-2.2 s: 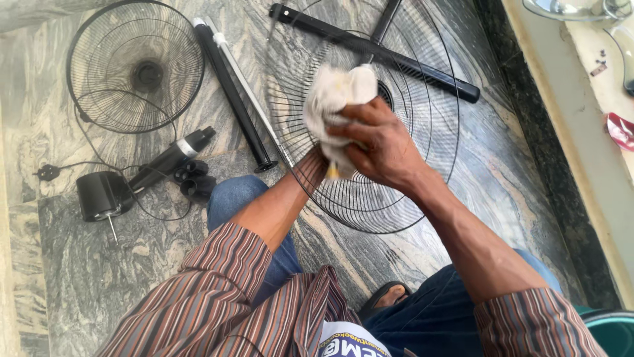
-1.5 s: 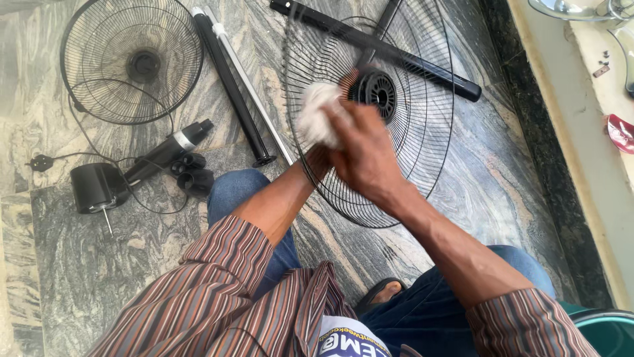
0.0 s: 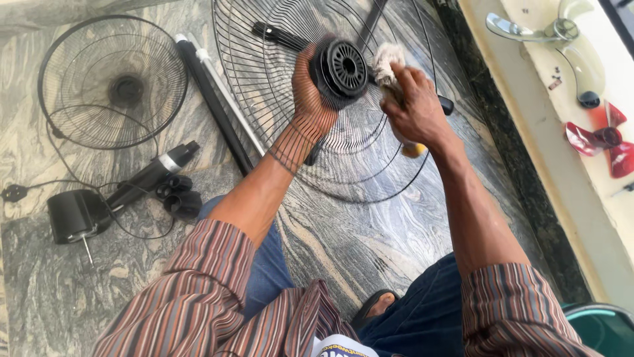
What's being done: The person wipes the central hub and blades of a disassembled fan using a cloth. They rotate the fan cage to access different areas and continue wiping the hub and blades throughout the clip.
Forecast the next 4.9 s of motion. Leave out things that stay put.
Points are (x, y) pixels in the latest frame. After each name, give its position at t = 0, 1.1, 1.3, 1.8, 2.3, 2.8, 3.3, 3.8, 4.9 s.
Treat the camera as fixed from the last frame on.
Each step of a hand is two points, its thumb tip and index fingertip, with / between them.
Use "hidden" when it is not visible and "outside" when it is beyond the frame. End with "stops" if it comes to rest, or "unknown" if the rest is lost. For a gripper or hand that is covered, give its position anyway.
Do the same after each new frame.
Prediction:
white cloth with yellow stripe: (390, 69) (250, 94) (255, 34) (263, 124) (272, 20) (277, 43) (250, 100) (242, 21) (259, 59)
left hand: (310, 45)/(337, 41) (304, 76)/(323, 64) (313, 62)/(337, 53) (285, 95)/(311, 85) (291, 67)/(322, 49) (312, 75)/(338, 64) (284, 91)/(316, 77) (310, 67)/(330, 51) (307, 77)/(321, 57)
right hand: (386, 101)/(395, 65) (279, 133)/(238, 102) (278, 57)/(254, 10) (279, 165)/(251, 136) outside (288, 49)/(281, 10) (262, 149)/(240, 112) (255, 50)/(239, 14) (273, 91)/(256, 59)

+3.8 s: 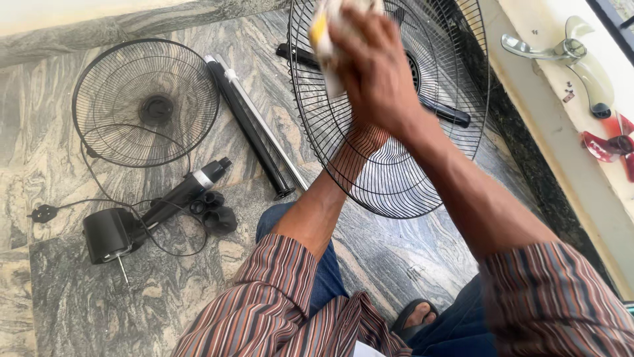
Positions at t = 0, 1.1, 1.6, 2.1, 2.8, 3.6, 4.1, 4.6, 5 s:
black wire fan grille with slotted hub: (389, 79) (405, 88) (406, 90) (410, 90) (396, 88) (409, 75) (387, 80) (396, 90) (365, 77)
white cloth with yellow stripe: (333, 38) (343, 73) (331, 108) (382, 18) (355, 24) (341, 58) (345, 108) (368, 33) (409, 109)
left hand: (367, 82)/(387, 67) (368, 90)/(381, 72) (346, 112)/(359, 94) (384, 71)/(402, 69) (375, 70)/(395, 61) (345, 76)/(369, 46) (348, 91)/(366, 77) (366, 59)/(399, 45) (333, 65)/(364, 51)
right hand: (341, 64)/(331, 32) (350, 102)/(346, 72) (340, 161)/(325, 128) (397, 10)/outside (384, 45)/(377, 13) (360, 90)/(348, 61) (351, 145)/(333, 118) (393, 42)/(382, 11) (400, 131)/(400, 100)

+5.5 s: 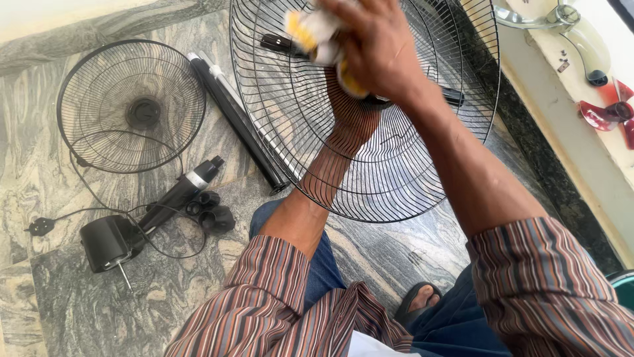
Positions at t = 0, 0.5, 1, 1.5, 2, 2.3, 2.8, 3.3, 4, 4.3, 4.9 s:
black wire fan grille with slotted hub: (367, 74) (364, 62) (387, 65) (389, 62) (402, 68) (403, 72) (401, 71) (397, 71) (384, 67) (385, 65) (394, 74)
white cloth with yellow stripe: (321, 38) (363, 99) (463, 46) (468, 65) (474, 78) (447, 92) (450, 86) (469, 88) (458, 69) (472, 70) (489, 74)
left hand: (336, 61)/(369, 45) (334, 58)/(373, 37) (345, 44)/(386, 23) (355, 40)/(390, 19) (364, 44)/(403, 26) (376, 43)/(408, 27) (373, 46)/(401, 34) (367, 47)/(398, 33) (348, 50)/(379, 37) (351, 50)/(383, 40) (360, 52)/(399, 46)
right hand: (346, 37)/(328, 8) (371, 129)/(354, 101) (470, 24)/(465, 11) (499, 33)/(489, 32) (490, 42)/(495, 31) (460, 54)/(468, 48) (455, 86)/(455, 52) (494, 53)/(499, 21) (454, 85)/(460, 75) (489, 60)/(499, 58) (507, 41)/(525, 16)

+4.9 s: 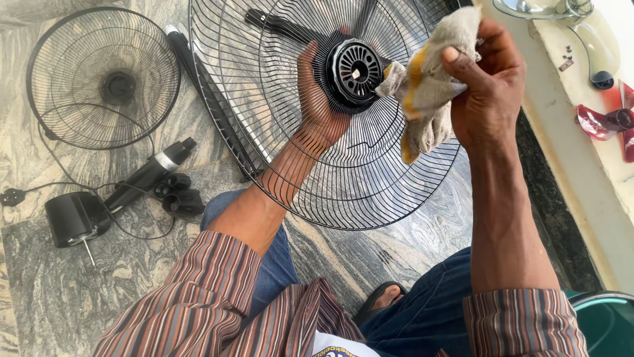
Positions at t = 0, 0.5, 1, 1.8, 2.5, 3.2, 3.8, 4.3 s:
black wire fan grille with slotted hub: (347, 75) (352, 77) (359, 87) (356, 87) (350, 86) (366, 90) (401, 104) (406, 81)
white cloth with yellow stripe: (431, 89) (410, 108) (394, 138) (383, 125) (359, 137) (371, 133) (375, 159) (392, 137)
left hand: (307, 50)/(353, 45) (324, 46)/(358, 41) (334, 53)/(362, 59) (334, 53)/(356, 65) (360, 86)/(356, 71) (360, 73)/(360, 54) (405, 140)/(378, 64) (392, 108)/(387, 63)
right hand: (450, 54)/(470, 26) (409, 82)/(403, 69) (383, 102)/(376, 91) (378, 88)/(386, 76) (362, 110)/(365, 85) (380, 97)/(380, 93) (395, 97)/(381, 88) (422, 84)/(399, 81)

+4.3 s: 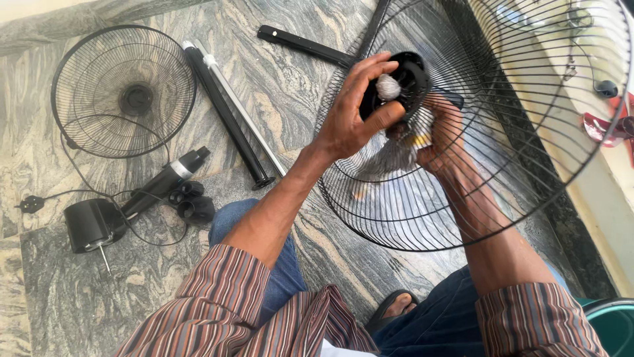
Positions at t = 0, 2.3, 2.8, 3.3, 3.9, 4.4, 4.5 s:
black wire fan grille with slotted hub: (411, 89) (347, 97) (357, 96) (345, 96) (360, 95) (391, 137) (370, 116)
white cloth with yellow stripe: (398, 144) hidden (471, 52) (386, 128) (332, 160) (446, 60) (423, 69)
left hand: (398, 116)/(392, 72) (316, 71)/(347, 73) (322, 71)/(364, 71) (312, 72)/(345, 63) (325, 81)/(349, 68) (370, 113)/(394, 106) (341, 96)/(369, 83)

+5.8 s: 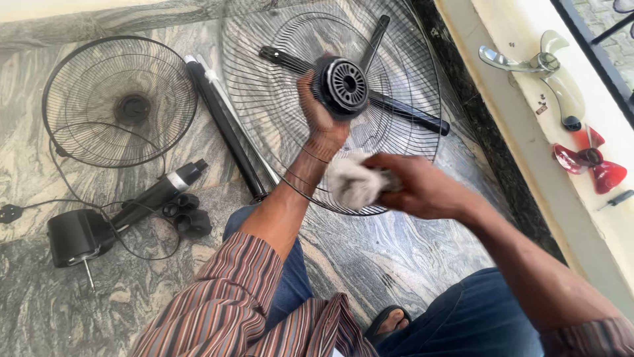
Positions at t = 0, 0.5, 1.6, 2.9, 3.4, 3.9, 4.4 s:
black wire fan grille with slotted hub: (340, 87) (384, 105) (321, 79) (365, 102) (345, 84) (346, 86) (356, 94)
white cloth with yellow stripe: (355, 182) (362, 11) (378, 134) (324, 36) (334, 135) (386, 69) (357, 78)
left hand: (311, 73)/(331, 57) (345, 89)/(379, 76) (287, 74)/(311, 58) (318, 83)/(335, 68) (311, 98)/(334, 83) (316, 73)/(345, 55) (341, 79)/(362, 72)
right hand: (376, 200)/(363, 160) outside (374, 150)/(367, 131) (343, 43)/(338, 20) (349, 168)/(345, 124) (382, 100)/(388, 64) (370, 56)/(367, 40)

